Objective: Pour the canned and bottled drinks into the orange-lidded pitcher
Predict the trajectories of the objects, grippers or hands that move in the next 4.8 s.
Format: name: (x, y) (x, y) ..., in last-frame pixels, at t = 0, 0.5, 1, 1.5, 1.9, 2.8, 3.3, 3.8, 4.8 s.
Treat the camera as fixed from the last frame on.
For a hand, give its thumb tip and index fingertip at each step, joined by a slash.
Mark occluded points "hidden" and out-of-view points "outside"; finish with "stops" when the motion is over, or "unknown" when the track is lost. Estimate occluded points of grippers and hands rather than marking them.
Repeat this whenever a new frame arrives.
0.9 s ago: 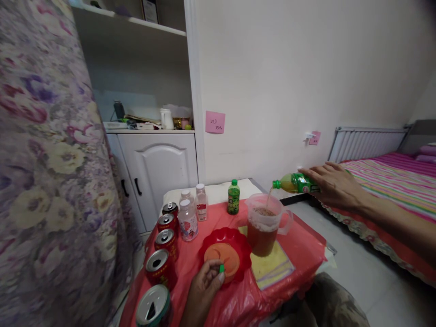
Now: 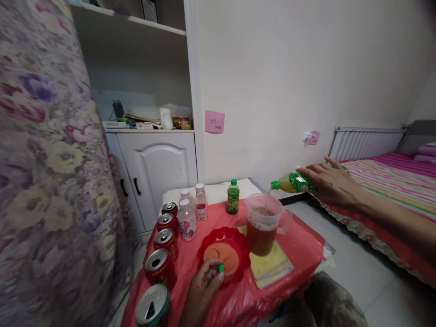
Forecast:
green plastic tea bottle: (300, 182) (300, 181) (297, 181) (294, 181) (292, 181) (281, 175) (280, 179) (286, 182) (289, 184)
left hand: (222, 272)/(221, 265) (223, 271)/(221, 266) (223, 272)/(221, 266) (223, 272)/(222, 267) (224, 273)/(223, 267) (226, 273)/(224, 267) (230, 275)/(227, 269) stops

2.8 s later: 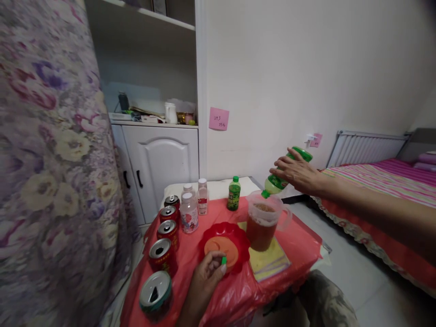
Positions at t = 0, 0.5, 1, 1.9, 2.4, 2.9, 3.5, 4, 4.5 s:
green plastic tea bottle: (283, 174) (283, 177) (288, 180) (290, 183) (289, 188) (265, 287) (259, 297) (258, 297) (255, 297)
green bottle cap: (224, 261) (226, 261) (226, 263) (226, 262) (225, 261) (226, 260) (232, 270) stops
left hand: (226, 264)/(224, 258) (230, 266)/(227, 260) (231, 266)/(227, 261) (230, 266)/(227, 260) (230, 266)/(226, 259) (230, 267)/(228, 258) (234, 276)/(235, 269) (236, 284)/(242, 272) (232, 277)/(234, 272)
right hand: (287, 174)/(273, 174) (280, 178)/(270, 177) (289, 180)/(277, 180) (292, 180)/(279, 179) (297, 191)/(287, 176) (272, 319)/(253, 268) (265, 325)/(253, 278) outside/(247, 279) (265, 325)/(245, 285)

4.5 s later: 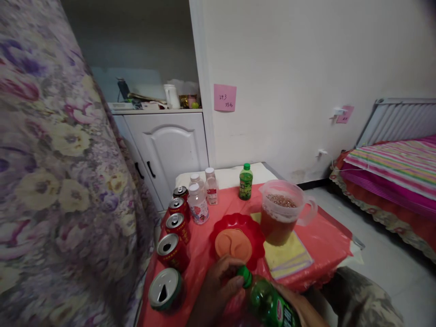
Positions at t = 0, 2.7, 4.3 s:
green plastic tea bottle: (272, 303) (259, 290) (215, 203)
green bottle cap: (243, 272) (245, 253) (215, 182)
left hand: (243, 280)/(246, 272) (231, 270)/(232, 252) (232, 278)/(233, 270)
right hand: outside/(259, 285) (271, 321)/(253, 263) (213, 212)/(213, 202)

